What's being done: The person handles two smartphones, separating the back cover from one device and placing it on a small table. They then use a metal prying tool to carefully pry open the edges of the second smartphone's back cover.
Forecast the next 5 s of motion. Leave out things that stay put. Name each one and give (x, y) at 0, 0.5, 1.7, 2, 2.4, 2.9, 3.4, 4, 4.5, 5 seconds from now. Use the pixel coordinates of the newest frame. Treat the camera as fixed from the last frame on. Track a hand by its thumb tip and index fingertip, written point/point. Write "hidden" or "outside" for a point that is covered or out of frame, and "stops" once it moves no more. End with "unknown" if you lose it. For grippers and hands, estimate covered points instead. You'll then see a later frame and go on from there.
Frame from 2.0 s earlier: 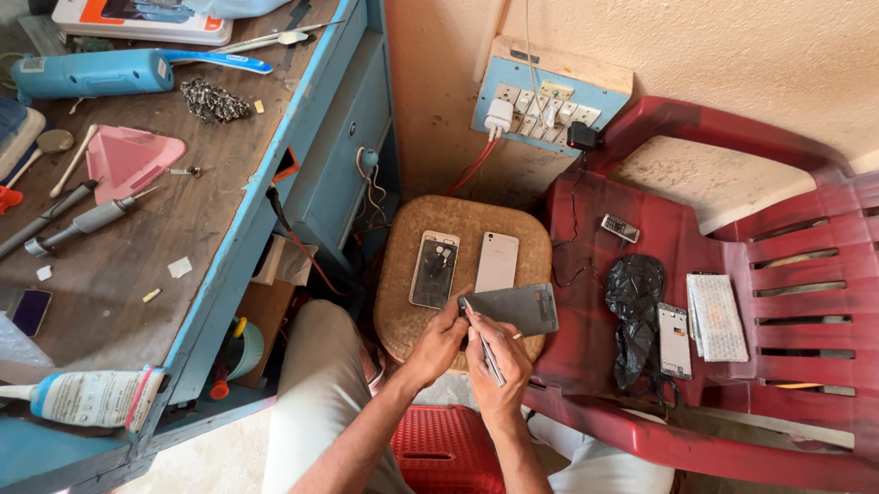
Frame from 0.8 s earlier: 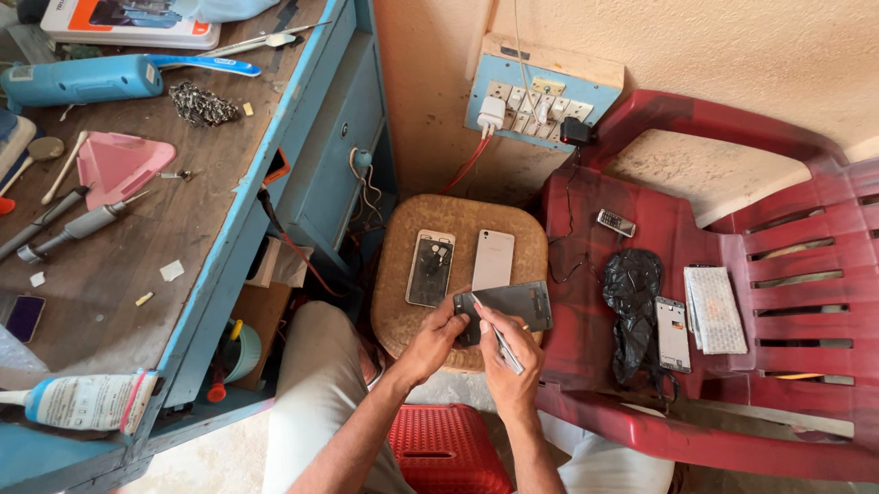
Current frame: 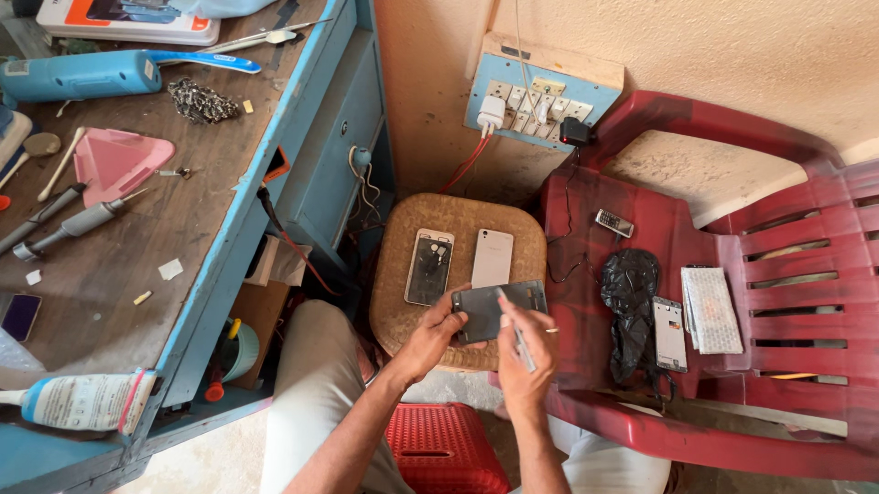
dark gray smartphone body: (499, 312) (499, 316) (484, 336) (484, 337) (486, 338) (487, 338) (487, 340) (483, 339) (482, 337) (474, 327)
metal prying tool: (519, 338) (556, 334) (523, 339) (524, 338) (520, 338) (502, 339) (492, 343) (506, 340) (520, 339) (524, 345)
left hand: (462, 314)/(472, 289) (461, 317)/(476, 291) (477, 325)/(479, 294) (479, 326)/(481, 293) (482, 327)/(483, 293) (483, 326)/(485, 295) (478, 327)/(481, 296) (480, 328)/(483, 297) (478, 328)/(480, 294) (461, 304)/(467, 294)
right hand: (503, 320)/(506, 301) (545, 314)/(547, 300) (511, 321)/(512, 305) (514, 318)/(519, 304) (511, 317)/(514, 302) (492, 322)/(495, 305) (480, 323)/(480, 305) (495, 321)/(496, 302) (511, 318)/(514, 302) (514, 325)/(517, 311)

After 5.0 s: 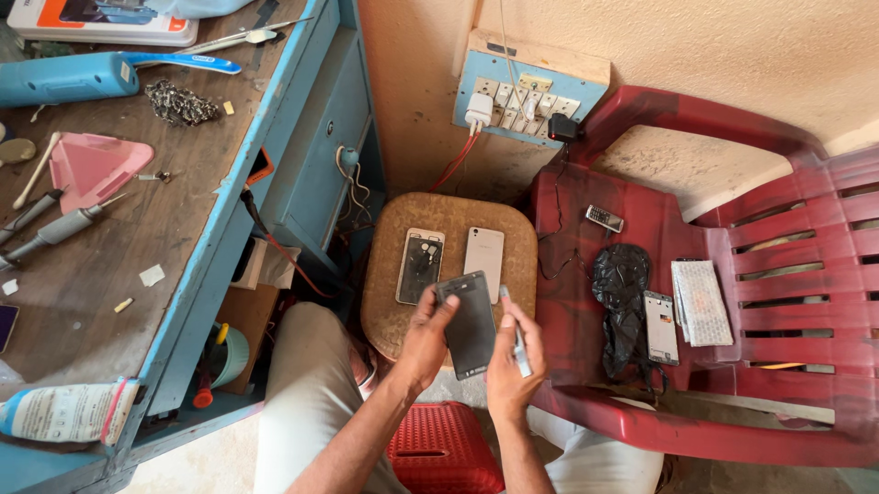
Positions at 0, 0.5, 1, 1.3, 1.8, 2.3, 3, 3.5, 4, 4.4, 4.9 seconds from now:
dark gray smartphone body: (467, 324) (482, 325) (501, 308) (503, 307) (501, 306) (501, 305) (498, 305) (501, 304) (501, 306) (498, 317) (501, 323)
metal prying tool: (516, 340) (523, 324) (481, 336) (480, 336) (485, 334) (485, 337) (494, 334) (476, 337) (479, 340) (492, 347) (484, 359)
left hand: (454, 301)/(459, 291) (450, 303)/(459, 299) (459, 309)/(466, 288) (458, 313)/(465, 291) (462, 314)/(466, 295) (463, 316)/(463, 297) (462, 319)/(461, 282) (463, 318)/(463, 281) (466, 318)/(466, 285) (468, 330)/(471, 302) (458, 324)/(467, 303)
right hand: (507, 321)/(509, 306) (512, 309)/(514, 291) (466, 320)/(469, 305) (466, 319)/(469, 307) (472, 318)/(474, 302) (473, 319)/(475, 305) (484, 317)/(485, 303) (469, 319)/(470, 304) (467, 323)/(469, 306) (478, 336)/(478, 321) (471, 346)/(470, 330)

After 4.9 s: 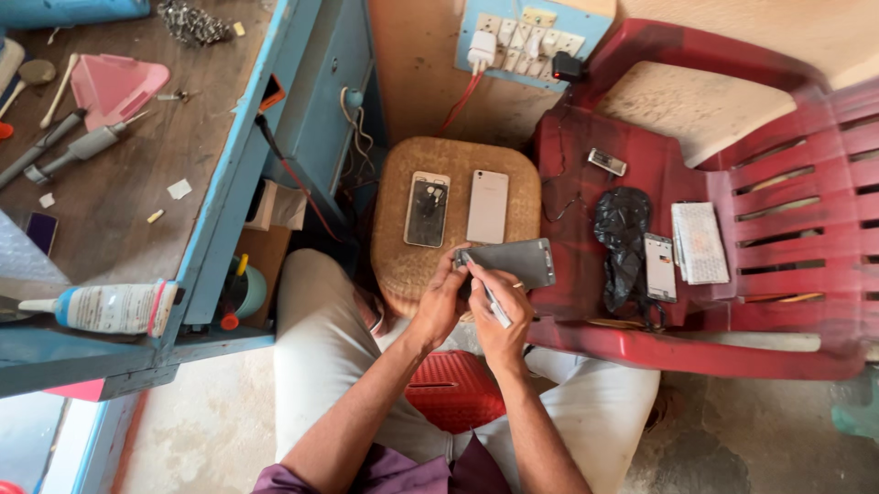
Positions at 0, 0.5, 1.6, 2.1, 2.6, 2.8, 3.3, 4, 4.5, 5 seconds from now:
metal prying tool: (489, 294) (486, 291) (483, 293) (486, 292) (480, 290) (509, 289) (505, 289) (532, 288) (535, 287) (522, 286)
right hand: (477, 282)/(475, 266) (473, 277)/(474, 264) (473, 277)/(472, 265) (474, 276)/(474, 263) (469, 280)/(469, 267) (495, 275)/(496, 259) (497, 277)/(499, 260) (526, 271)/(527, 254) (530, 269)/(531, 254) (517, 269)/(520, 254)

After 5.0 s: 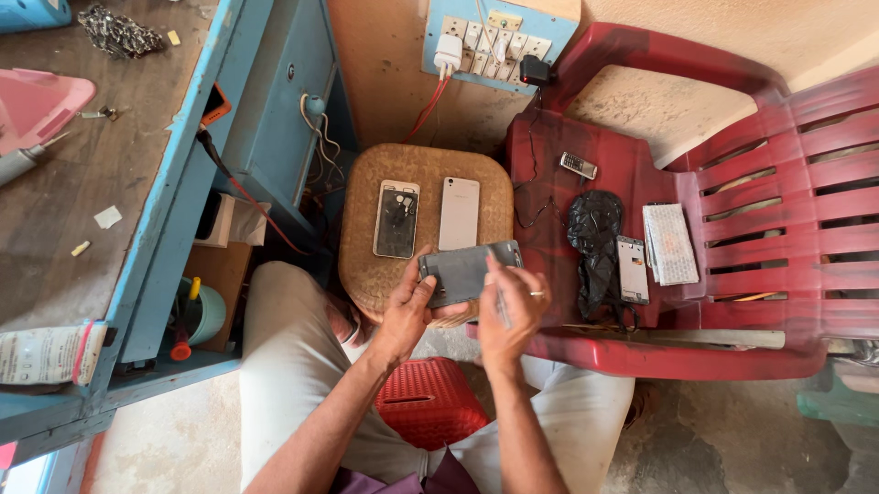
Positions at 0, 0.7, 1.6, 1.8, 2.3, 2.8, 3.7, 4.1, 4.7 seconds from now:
metal prying tool: (499, 294) (528, 291) (500, 294) (499, 294) (500, 292) (493, 292) (482, 293) (443, 304) (449, 301)
right hand: (493, 277)/(495, 262) (518, 273)/(521, 259) (494, 277)/(496, 258) (491, 275)/(494, 258) (486, 277)/(485, 260) (481, 280)/(480, 259) (466, 276)/(464, 262) (430, 290)/(431, 282) (435, 290)/(435, 277)

